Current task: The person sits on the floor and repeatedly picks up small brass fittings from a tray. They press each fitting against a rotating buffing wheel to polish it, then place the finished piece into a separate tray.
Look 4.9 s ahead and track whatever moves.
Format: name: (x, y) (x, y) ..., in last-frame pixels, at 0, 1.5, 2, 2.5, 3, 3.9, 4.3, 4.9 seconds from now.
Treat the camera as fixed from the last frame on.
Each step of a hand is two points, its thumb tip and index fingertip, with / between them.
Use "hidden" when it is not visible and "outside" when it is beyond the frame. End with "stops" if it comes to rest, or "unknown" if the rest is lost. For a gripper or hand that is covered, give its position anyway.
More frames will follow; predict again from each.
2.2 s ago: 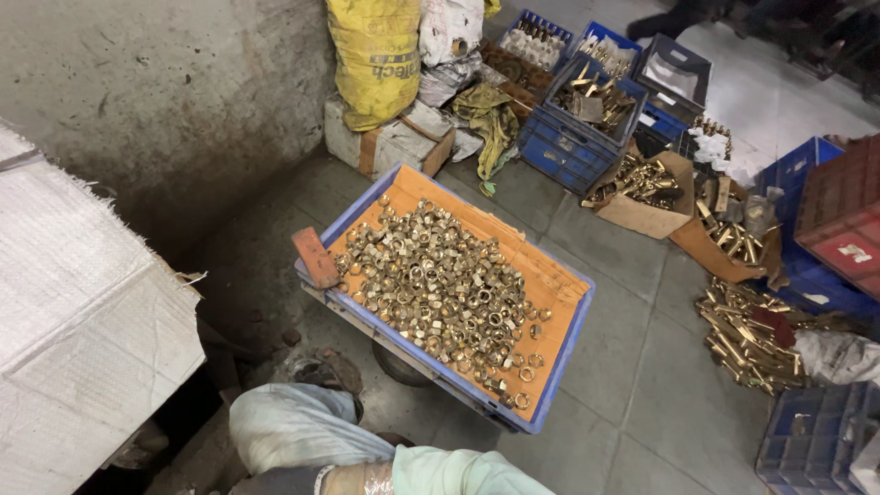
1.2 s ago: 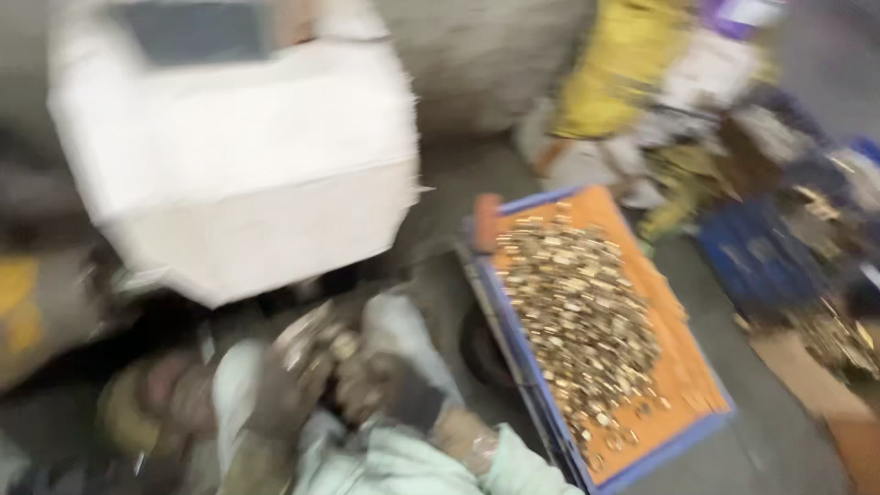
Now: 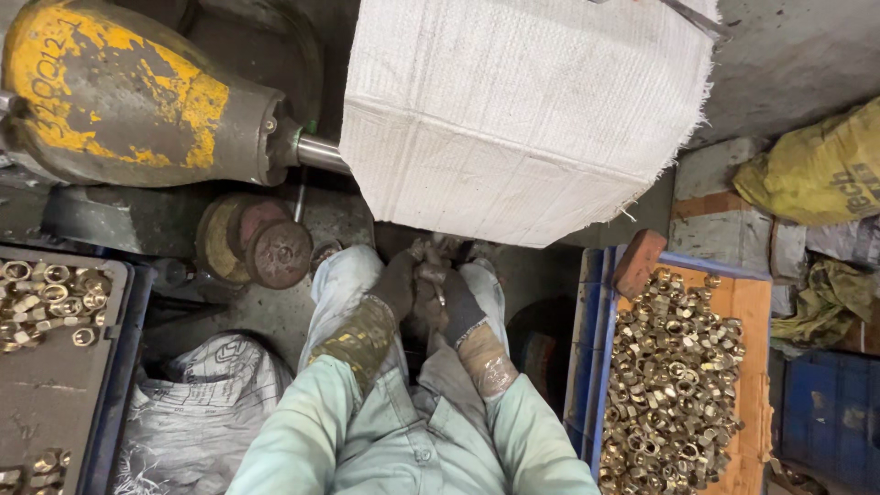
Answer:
right hand: (428, 271)/(422, 258) (418, 270)/(416, 259) (431, 266)/(428, 268) (443, 269)/(435, 268) (432, 270)/(432, 271) (436, 271)/(433, 278) (431, 278)/(428, 276) (426, 280)/(426, 272)

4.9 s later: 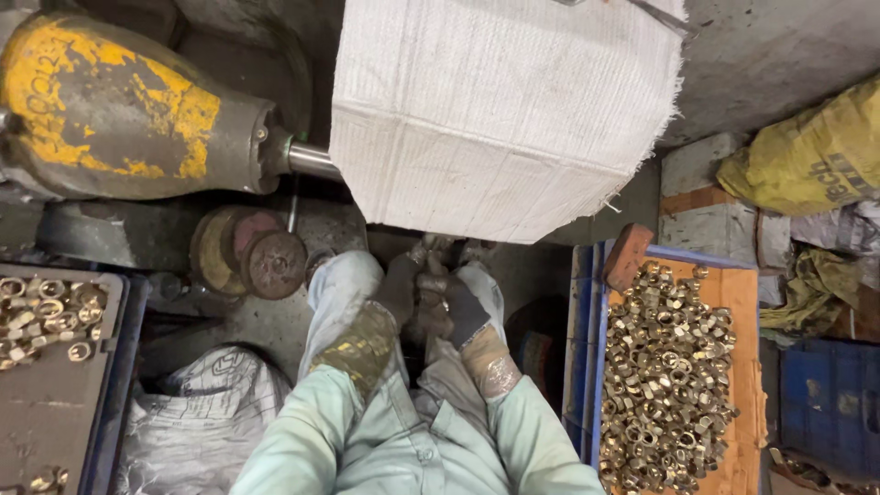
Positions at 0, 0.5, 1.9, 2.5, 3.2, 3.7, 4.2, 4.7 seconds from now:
short holder rod: (437, 278) (430, 278) (437, 279) (426, 363) (312, 409) (310, 380) (313, 434) (363, 430)
brass hex nuts: hidden hidden hidden hidden hidden hidden (145, 453) (302, 395)
left hand: (417, 251)/(430, 260) (414, 249)/(427, 264) (417, 250)/(430, 260) (366, 314)/(384, 296) (3, 480)/outside outside (123, 444)/(138, 388) (301, 383)/(312, 326)
right hand: (420, 284)/(420, 276) (417, 284)/(415, 278) (427, 277)/(427, 279) (428, 381)/(402, 350) (313, 434)/(308, 419) (310, 401)/(307, 392) (316, 468)/(309, 450) (356, 464)/(353, 447)

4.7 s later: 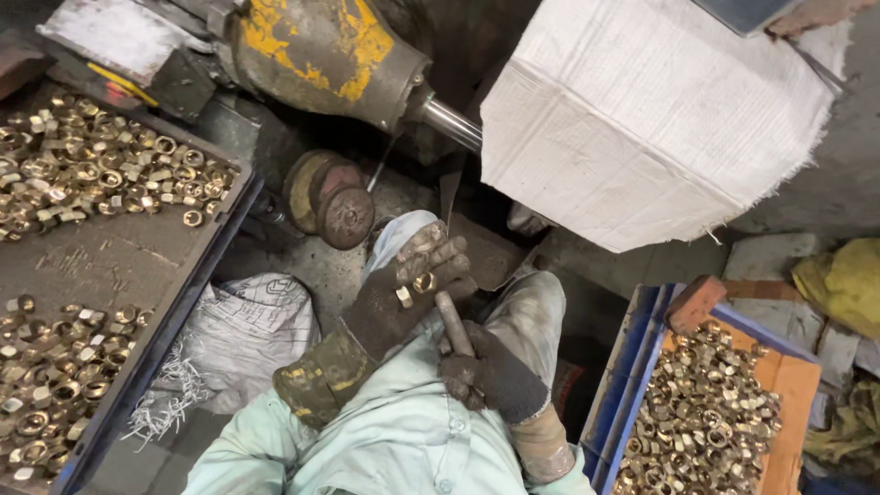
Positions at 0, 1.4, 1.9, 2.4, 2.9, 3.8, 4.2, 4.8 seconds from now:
reddish polishing compound bar: (696, 304) (696, 304) (716, 295) (544, 302) (504, 275) (690, 309) stops
short holder rod: (457, 338) (497, 364) (513, 366) (485, 376) (471, 376) (513, 322) (512, 320) (504, 282)
brass hex nuts: (415, 289) hidden hidden hidden hidden (506, 288) (505, 283) hidden
left hand: (422, 276)/(439, 236) (507, 330)/(524, 331) (520, 336)/(539, 335) (488, 359)/(503, 351) (480, 348)/(493, 351) (510, 312)/(524, 302) (512, 276)/(526, 277) (498, 232)/(513, 250)
right hand: (445, 362)/(442, 351) (606, 355)/(615, 341) (703, 289)/(728, 297) (554, 294)/(543, 272) (514, 262)/(497, 249) (640, 299)/(658, 304) (494, 334)/(487, 322) (495, 264)/(496, 266)

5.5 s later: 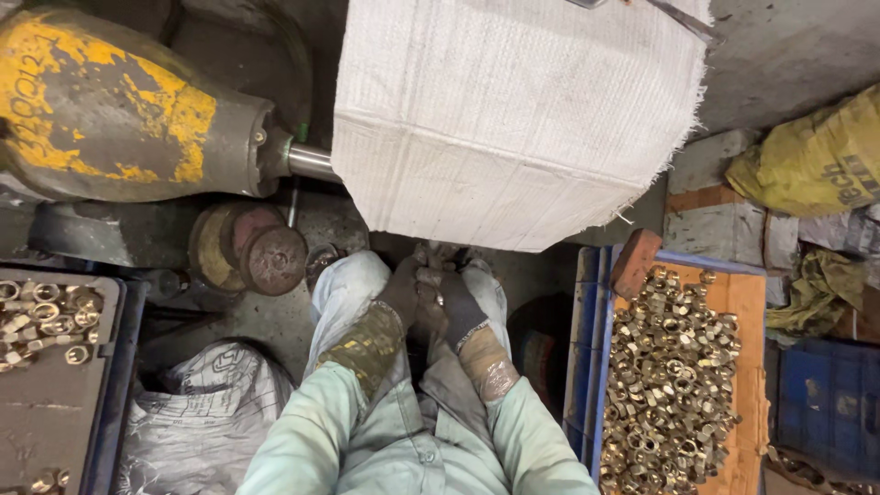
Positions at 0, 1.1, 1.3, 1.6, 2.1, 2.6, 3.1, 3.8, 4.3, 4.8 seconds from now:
right hand: (422, 273)/(422, 264) (414, 277)/(412, 275) (438, 277)/(427, 276) (426, 273)/(427, 280) (446, 275)/(431, 274) (446, 276)/(434, 280) (429, 278)/(422, 274) (432, 277)/(431, 279) (426, 276)/(421, 276) (429, 277)/(420, 270)

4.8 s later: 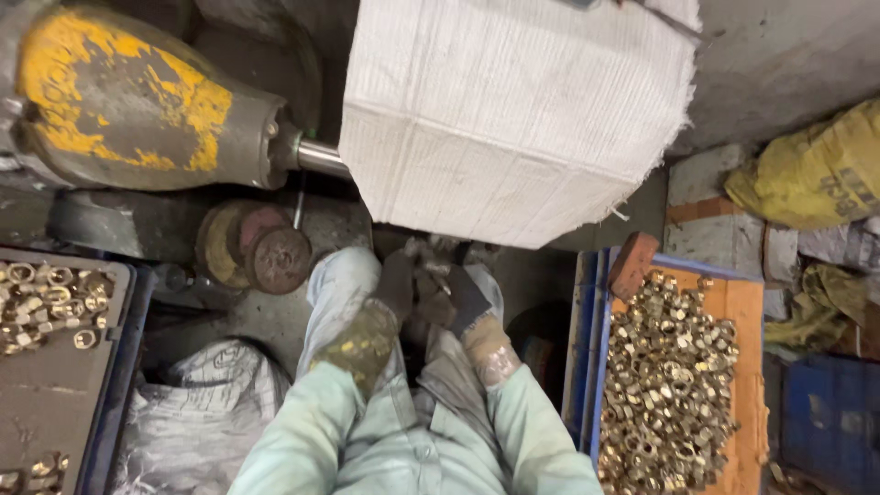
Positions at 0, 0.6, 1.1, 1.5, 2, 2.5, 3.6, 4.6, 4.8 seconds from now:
short holder rod: (436, 275) (436, 277) (436, 279) (434, 278) (439, 277) (419, 373) (310, 365) (357, 409) (380, 406)
left hand: (413, 243)/(425, 260) (417, 253)/(429, 268) (422, 252)/(432, 267) (418, 244)/(431, 257) (427, 249)/(431, 270) (385, 372)/(390, 309) outside (344, 371)/(368, 340) (400, 374)/(412, 341)
right hand: (429, 276)/(420, 269) (428, 268)/(429, 279) (433, 273)/(436, 278) (429, 277)/(425, 275) (434, 270)/(443, 285) (414, 404)/(396, 376) (313, 383)/(301, 379) (341, 438)/(348, 419) (374, 419)/(368, 405)

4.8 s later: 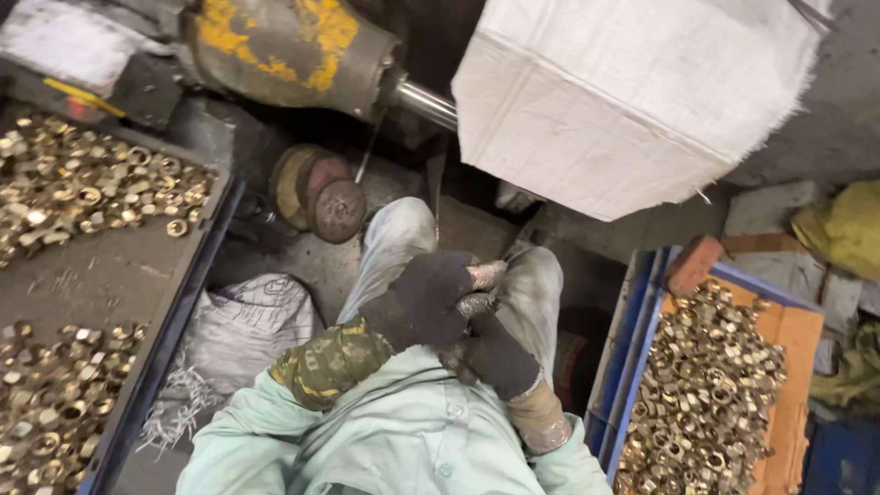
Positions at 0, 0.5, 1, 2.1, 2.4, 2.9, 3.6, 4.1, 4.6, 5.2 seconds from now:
reddish polishing compound bar: (693, 265) (693, 265) (715, 261) (504, 255) (588, 273) (715, 263) (691, 269) stops
short holder rod: (452, 333) (499, 341) (503, 349) (473, 283) (493, 296) (502, 291) (508, 289) (500, 247) (499, 249) (503, 240)
left hand: (486, 298)/(503, 271) (516, 300)/(534, 286) (518, 305)/(534, 302) (479, 238)/(489, 227) (502, 253)/(520, 242) (502, 247)/(518, 234) (501, 237)/(519, 237) (484, 212)/(499, 225) (488, 218)/(502, 226) (496, 218)/(507, 230)
right hand: (447, 341)/(442, 329) (516, 355)/(522, 335) (693, 254)/(726, 268) (504, 244)/(491, 242) (587, 263)/(580, 260) (683, 257)/(699, 264) (501, 298)/(493, 281) (489, 233)/(491, 236) (491, 234)/(492, 234) (502, 228)/(500, 236)

